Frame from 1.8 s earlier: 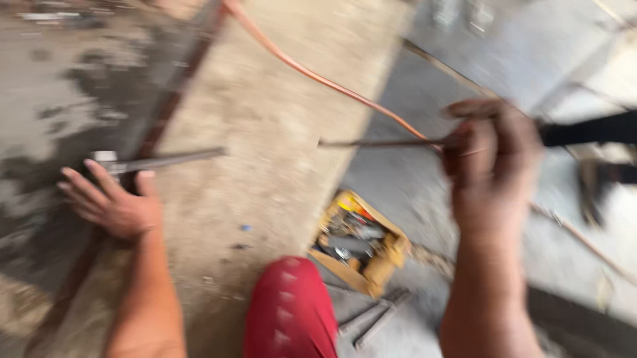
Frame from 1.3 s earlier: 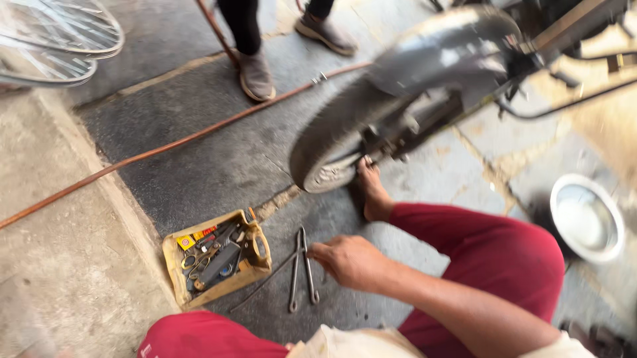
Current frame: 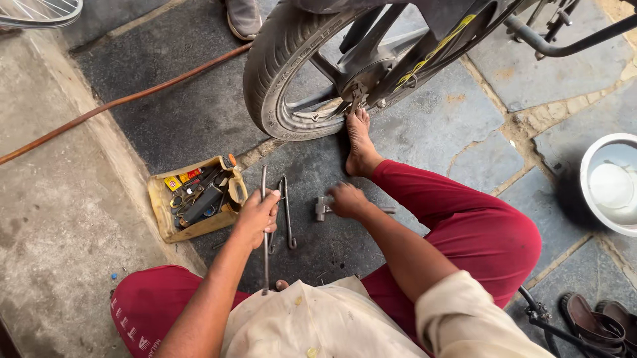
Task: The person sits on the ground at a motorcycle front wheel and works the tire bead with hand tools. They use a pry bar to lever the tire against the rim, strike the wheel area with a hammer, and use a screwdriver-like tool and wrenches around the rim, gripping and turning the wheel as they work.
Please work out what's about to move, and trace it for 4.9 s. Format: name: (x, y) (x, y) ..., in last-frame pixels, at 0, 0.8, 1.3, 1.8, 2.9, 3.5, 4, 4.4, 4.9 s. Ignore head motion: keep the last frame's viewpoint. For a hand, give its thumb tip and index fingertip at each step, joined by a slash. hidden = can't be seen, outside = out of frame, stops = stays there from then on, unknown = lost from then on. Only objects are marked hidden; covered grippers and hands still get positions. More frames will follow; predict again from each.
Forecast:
steel pry bar: (265, 229) (231, 202) (239, 166) (307, 146) (287, 118) (248, 114) (189, 35) (197, 9) (221, 64)
motorcycle front wheel: (343, 72) (343, 72) (336, 68) (336, 71) (336, 60) (344, 61) (330, 61) (317, 56) (332, 51)
left hand: (276, 194)/(275, 199) (254, 192)/(259, 187) (265, 146)/(263, 138) (320, 146)/(318, 141) (302, 116)/(293, 73) (260, 88)/(247, 82) (242, 51)/(225, 55) (247, 50)/(218, 34) (253, 62)/(246, 59)
right hand: (322, 203)/(323, 193) (312, 70)/(345, 35) (307, 54)/(317, 25) (301, 53)/(314, 33) (303, 49)/(317, 29) (292, 37)/(312, 13) (296, 45)/(320, 32) (297, 46)/(320, 35) (302, 38)/(322, 25)

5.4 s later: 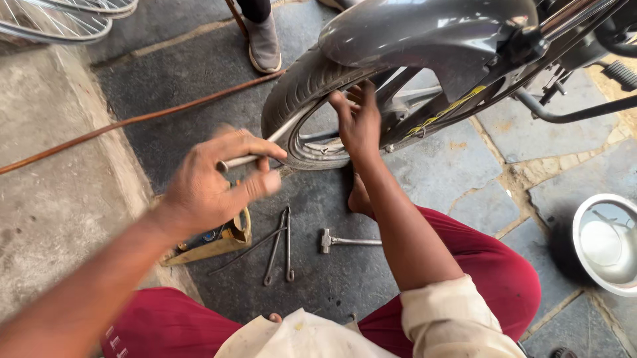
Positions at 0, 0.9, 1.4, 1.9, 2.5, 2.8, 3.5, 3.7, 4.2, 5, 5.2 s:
steel hammer: (344, 242) (339, 233) (313, 269) (286, 325) (328, 244) (292, 342) (314, 291) (339, 215) (321, 241) (317, 204) (339, 215)
steel pry bar: (264, 146) (287, 155) (292, 153) (297, 156) (298, 158) (300, 172) (295, 162) (293, 148) (283, 145) (281, 132) (264, 127)
left hand: (279, 177)/(282, 152) (317, 132)/(308, 145) (325, 136)/(311, 148) (323, 142)/(310, 155) (329, 154)/(312, 162) (330, 160)/(313, 167) (324, 148)/(308, 157) (324, 143)/(306, 152) (311, 129)/(300, 142) (291, 121)/(296, 130) (278, 100)/(286, 123)
right hand: (338, 99)/(354, 90) (327, 237)/(336, 230) (318, 295)/(321, 264) (293, 324)/(301, 310) (329, 254)/(336, 202) (320, 311)/(315, 288) (336, 294)/(344, 277) (346, 229)/(355, 188) (321, 241)/(328, 203) (332, 210)/(331, 167) (341, 228)/(352, 219)

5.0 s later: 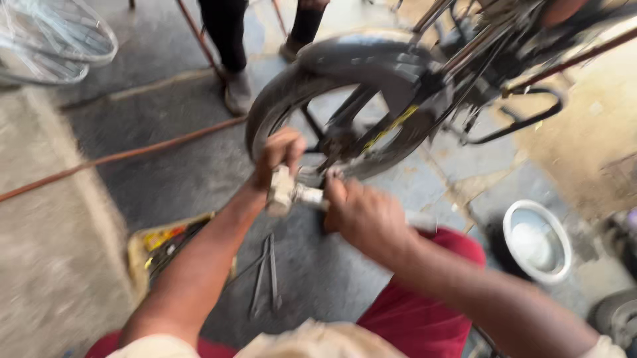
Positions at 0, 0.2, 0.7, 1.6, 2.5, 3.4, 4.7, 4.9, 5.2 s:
steel hammer: (326, 201) (326, 230) (309, 271) stops
steel pry bar: (281, 154) (267, 150) (254, 150) (257, 124) (254, 95) (282, 207) (229, 144) (227, 127) (232, 111)
motorcycle front wheel: (335, 121) (335, 121) (335, 121) (328, 143) (329, 141) (334, 140) (322, 139) (322, 136) (320, 134)
left hand: (291, 144)/(291, 153) (280, 128)/(283, 147) (254, 153)/(244, 133) (285, 141)/(264, 138) (278, 120)/(247, 105) (288, 201)/(284, 204) (265, 153)/(241, 154) (262, 144)/(235, 140) (261, 130)/(232, 121)
right hand: (332, 211)/(331, 175) (328, 243)/(335, 234) (305, 179)/(316, 165) (303, 153)/(303, 146) (301, 150)/(299, 138) (311, 140)/(314, 121) (307, 136)/(318, 125) (307, 141)/(322, 133) (308, 136)/(325, 135)

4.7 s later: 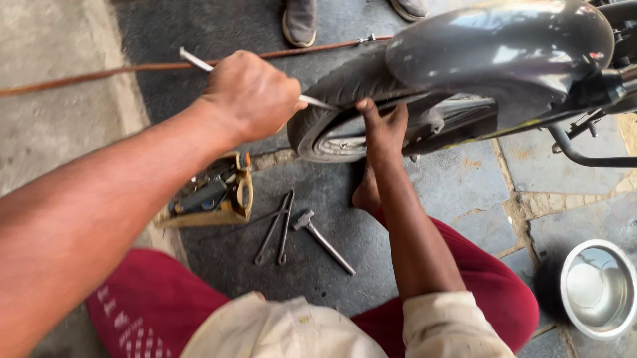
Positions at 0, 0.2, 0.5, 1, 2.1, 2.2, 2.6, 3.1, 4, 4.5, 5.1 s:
steel hammer: (321, 241) (321, 241) (321, 241) (321, 241) (321, 241) (321, 241) (321, 241) (323, 242) (314, 336) (314, 310) (309, 315)
steel pry bar: (261, 87) (264, 65) (274, 44) (271, 111) (293, 183) (288, 162) (302, 176) (307, 178) (325, 171) (332, 167) (329, 157)
left hand: (302, 109)/(273, 104) (300, 97)/(270, 84) (303, 79)/(272, 57) (282, 118)/(275, 122) (298, 172)/(302, 193) (291, 168)/(289, 185) (324, 159)/(321, 188) (329, 141)/(318, 168) (342, 130)/(333, 156) (347, 129)/(340, 154) (344, 122)/(335, 147)
right hand: (360, 99)/(379, 85) (359, 105)/(381, 97) (362, 98)/(384, 100) (358, 94)/(377, 86) (357, 101)/(376, 83) (356, 101)/(380, 80) (353, 93)/(374, 80) (308, 230)/(326, 210) (315, 348)/(322, 318) (301, 315)/(311, 291) (324, 318)/(325, 299)

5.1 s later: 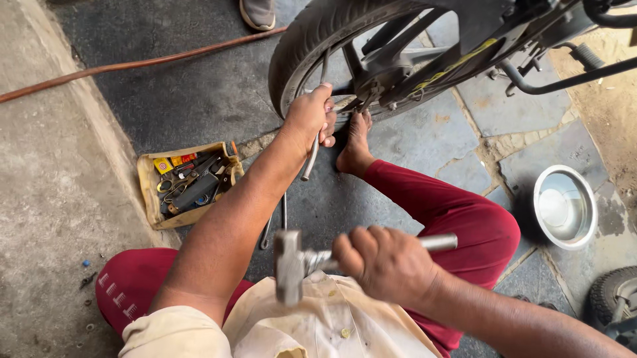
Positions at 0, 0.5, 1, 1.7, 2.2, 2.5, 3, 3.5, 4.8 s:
steel hammer: (338, 258) (342, 237) (341, 223) (376, 200) (315, 220) stops
steel pry bar: (320, 121) (320, 120) (314, 110) (315, 118) (268, 109) (266, 86) (234, 39) (235, 13) (284, 142)
motorcycle front wheel: (365, 62) (365, 62) (365, 62) (365, 62) (365, 62) (365, 42) (359, 53) (353, 46) (359, 56)
left hand: (328, 84)/(324, 109) (328, 82)/(323, 106) (324, 75)/(319, 99) (327, 80)/(325, 104) (274, 113)/(269, 115) (270, 87)/(259, 75) (269, 55)/(235, 53) (268, 41)/(232, 24) (282, 140)/(283, 156)
right hand: (350, 262)/(349, 243) (328, 246)/(334, 230) (345, 227)/(355, 213) (374, 206)/(381, 197) (313, 161)/(325, 155) outside (360, 38)/(364, 40) (367, 46)/(361, 42) (329, 55)/(349, 35)

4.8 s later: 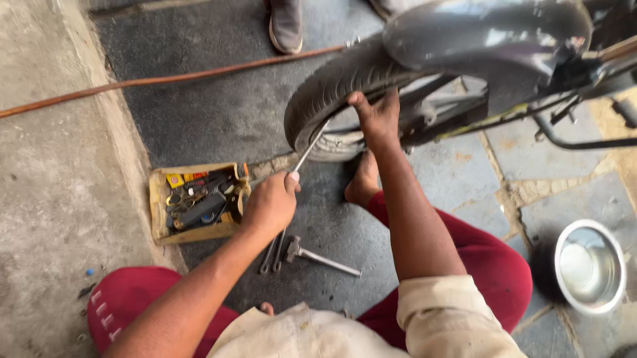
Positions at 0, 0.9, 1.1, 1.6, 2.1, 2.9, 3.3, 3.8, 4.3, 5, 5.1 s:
steel pry bar: (293, 177) (265, 141) (252, 119) (254, 81) (273, 149) (252, 150) (240, 120) (245, 101) (288, 178) (306, 179) (308, 170)
left hand: (291, 175)/(291, 190) (284, 140)/(281, 144) (294, 124)/(270, 132) (290, 105)/(260, 101) (287, 139)/(276, 146) (286, 145)/(271, 149) (281, 128)/(255, 128) (281, 117)/(257, 111) (292, 176)/(288, 190) (312, 177)/(303, 185) (317, 167)/(309, 173)
right hand: (349, 96)/(372, 75) (351, 95)/(375, 74) (354, 99)/(379, 82) (355, 105)/(387, 97) (352, 92)/(376, 77) (354, 99)/(381, 78) (357, 110)/(388, 96) (354, 111)/(388, 101) (329, 130)/(355, 116) (389, 94)/(375, 72) (381, 94)/(365, 72)

